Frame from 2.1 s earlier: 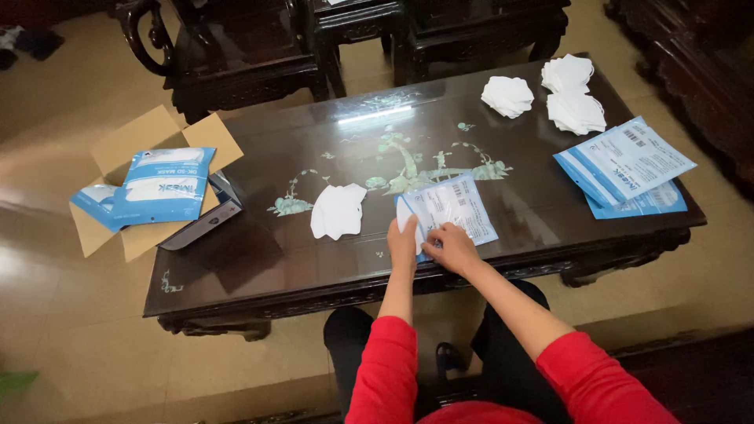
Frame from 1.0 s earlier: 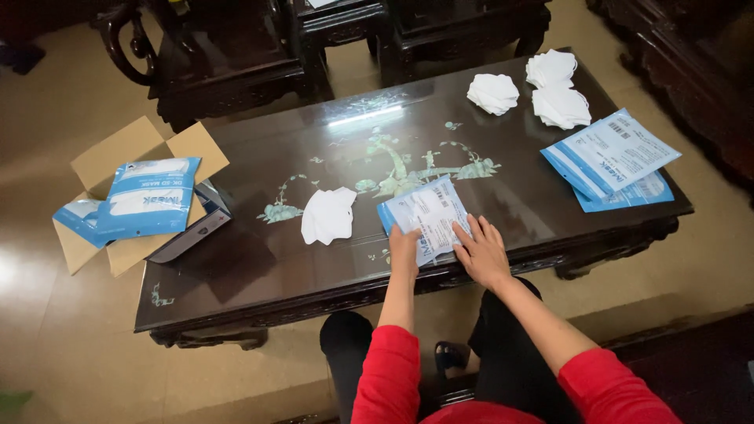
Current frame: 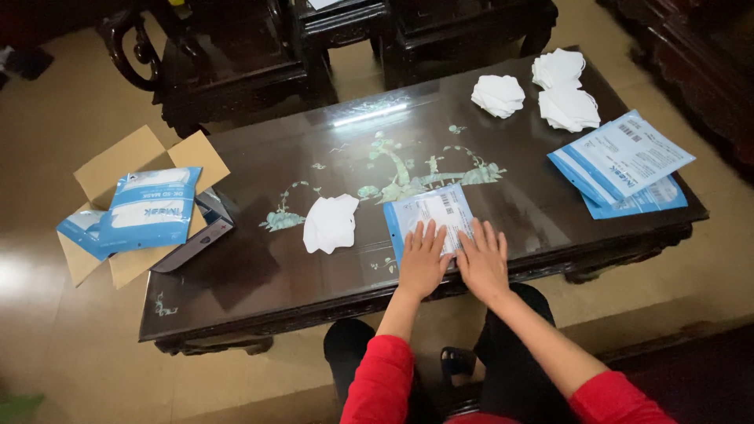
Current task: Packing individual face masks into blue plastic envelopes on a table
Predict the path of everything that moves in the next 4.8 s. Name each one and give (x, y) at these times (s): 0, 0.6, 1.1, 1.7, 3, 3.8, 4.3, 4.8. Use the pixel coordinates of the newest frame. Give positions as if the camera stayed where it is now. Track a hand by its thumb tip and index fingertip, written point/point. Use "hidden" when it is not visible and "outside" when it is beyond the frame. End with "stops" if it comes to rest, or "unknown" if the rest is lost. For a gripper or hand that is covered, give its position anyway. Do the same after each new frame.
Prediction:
white folded face mask: (329, 224) (329, 224) (325, 222) (324, 223) (374, 285) (395, 238) (394, 234) (396, 225)
left hand: (451, 255)/(444, 228) (443, 243)/(441, 221) (343, 232)/(327, 221) (321, 238)/(314, 237) (371, 289)/(367, 279) (404, 241)/(385, 236) (397, 238)/(382, 232) (414, 236)/(393, 233)
right hand: (457, 252)/(460, 234) (446, 248)/(444, 222) (446, 249)/(443, 224) (446, 251)/(445, 228) (416, 254)/(423, 246) (418, 251)/(422, 254) (416, 255)/(419, 255) (418, 267)/(417, 262)

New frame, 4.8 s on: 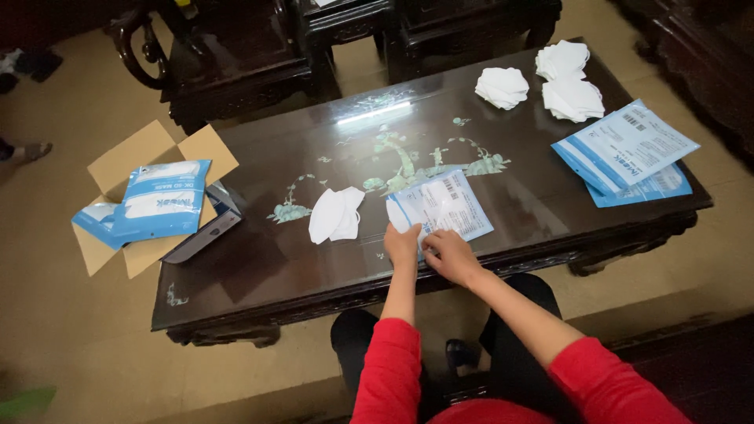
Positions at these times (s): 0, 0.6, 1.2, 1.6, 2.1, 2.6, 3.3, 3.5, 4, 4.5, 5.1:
blue plastic mask envelope: (443, 210) (433, 221) (432, 222) (439, 222) stops
white folded face mask: (325, 216) (325, 216) (325, 216) (325, 216) (325, 216) (325, 216) (311, 209) (330, 219) (422, 264) (436, 269) (427, 269)
left hand: (420, 225)/(400, 222) (441, 221)/(425, 215) (420, 228)/(399, 222) (459, 242)/(457, 215) (455, 236)/(452, 214) (425, 229)/(430, 216) (304, 223)/(302, 216) (319, 230)/(310, 222) (407, 267)/(402, 254) (422, 262)/(397, 256) (419, 268)/(407, 247)
right hand: (424, 255)/(424, 250) (461, 247)/(461, 223) (460, 249)/(462, 226) (463, 250)/(467, 227) (461, 243)/(449, 214) (460, 251)/(450, 222) (461, 253)/(451, 225) (460, 253)/(450, 225) (441, 261)/(437, 247) (452, 262)/(437, 253) (454, 277)/(442, 244)

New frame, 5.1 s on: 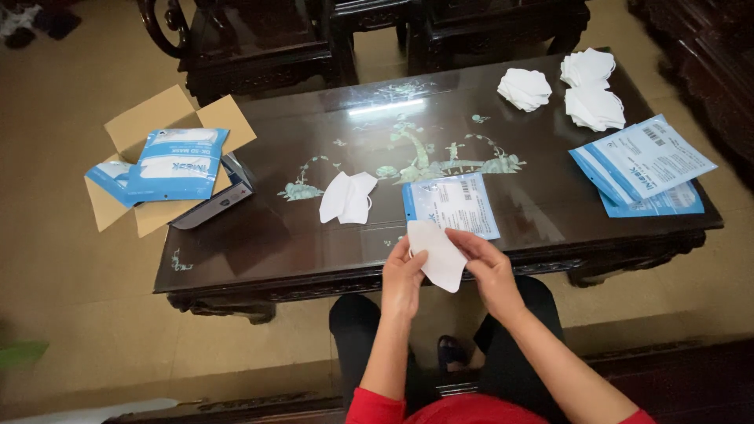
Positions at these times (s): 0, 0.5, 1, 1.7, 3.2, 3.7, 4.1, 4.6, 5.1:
white folded face mask: (436, 254) (437, 262) (438, 258) (453, 242) (370, 246) (408, 212) (409, 215) (407, 213) (409, 207)
left hand: (427, 253)/(417, 231) (430, 258)/(419, 229) (437, 260)/(433, 246) (456, 266)/(441, 246) (371, 246)/(366, 240) (412, 211)/(407, 206) (408, 217)/(401, 214) (406, 216)/(397, 208) (431, 211)/(409, 206)
right hand: (463, 263)/(453, 231) (450, 252)/(451, 246) (453, 247)/(458, 234) (467, 237)/(473, 230) (420, 225)/(430, 216) (427, 234)/(430, 227) (426, 227)/(429, 229) (426, 231)/(429, 229) (424, 238)/(425, 233)

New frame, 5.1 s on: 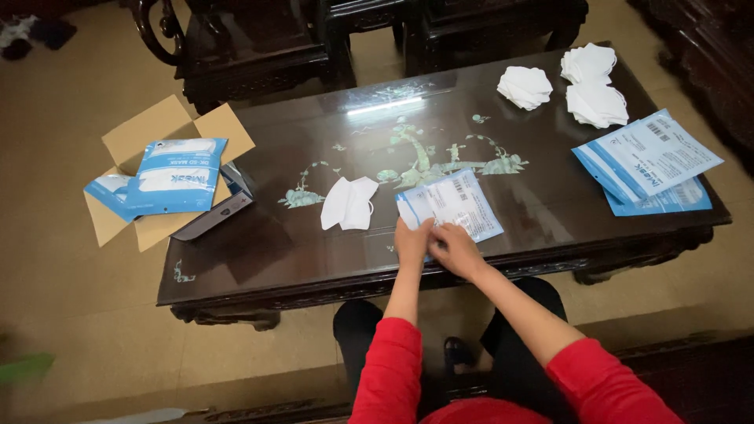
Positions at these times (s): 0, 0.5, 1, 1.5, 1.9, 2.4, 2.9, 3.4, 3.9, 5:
white folded face mask: (336, 204) (336, 204) (336, 204) (336, 204) (336, 204) (336, 204) (334, 202) (339, 207) (352, 208) (450, 245)
left hand: (435, 218)/(412, 213) (434, 219)/(422, 212) (441, 220)/(432, 212) (433, 232)/(410, 206) (462, 239)/(455, 216) (420, 224)/(426, 211) (329, 211)/(303, 216) (331, 226)/(323, 229) (351, 227)/(337, 219) (448, 259)/(441, 247)
right hand: (429, 245)/(430, 240) (482, 237)/(481, 216) (493, 235)/(488, 224) (490, 238)/(488, 230) (484, 238)/(479, 218) (465, 244)/(463, 221) (465, 245)/(462, 222) (464, 245)/(462, 222) (465, 245)/(464, 222) (459, 249)/(464, 241)

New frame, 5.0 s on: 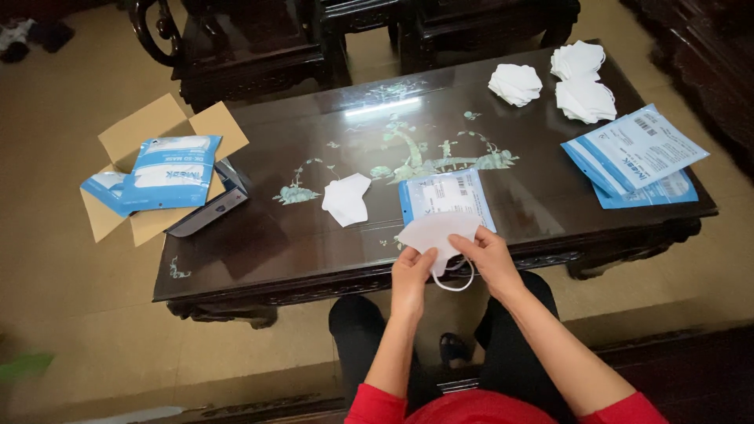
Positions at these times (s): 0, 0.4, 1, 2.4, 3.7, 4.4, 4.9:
white folded face mask: (439, 236) (446, 239) (441, 254) (426, 290) (403, 221) (410, 213) hidden
left hand: (438, 249)/(432, 238) (423, 251)/(406, 244) (429, 249)/(430, 244) (416, 267)/(409, 249) (414, 219)/(401, 215) (423, 200)/(412, 203) (423, 208)/(412, 204)
right hand: (448, 239)/(454, 232) (459, 236)/(464, 229) (438, 255)/(449, 233) (442, 273)/(436, 269) (428, 227)/(431, 229) (424, 232)/(426, 232) (472, 218)/(473, 202)

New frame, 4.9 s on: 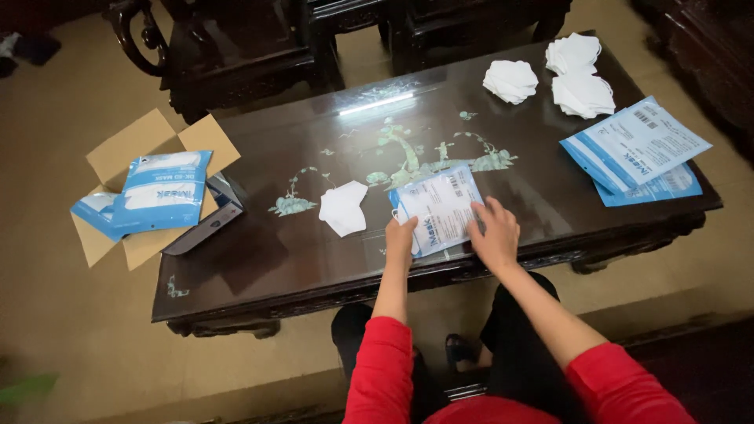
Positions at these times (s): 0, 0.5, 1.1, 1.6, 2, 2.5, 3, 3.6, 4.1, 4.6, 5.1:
white folded face mask: (342, 211) (342, 211) (342, 211) (342, 211) (340, 209) (339, 205) (415, 218) (433, 243) (435, 257) (440, 250) (367, 237)
left hand: (422, 216)/(411, 212) (425, 215)/(409, 208) (422, 221)/(392, 202) (433, 232)/(439, 208) (373, 220)/(351, 206) (347, 216)/(345, 222) (399, 240)/(385, 223) (445, 256)/(432, 240) (426, 242)/(428, 234) (449, 272)/(440, 224) (375, 237)/(366, 232)
right hand: (473, 224)/(473, 207) (469, 237)/(467, 218) (468, 238)/(468, 218) (469, 246)/(451, 225) (471, 246)/(452, 226) (470, 246)/(451, 226) (477, 233)/(471, 209) (452, 259)/(453, 229) (454, 279)/(434, 252) (454, 248)/(443, 240) (415, 239)/(421, 221)

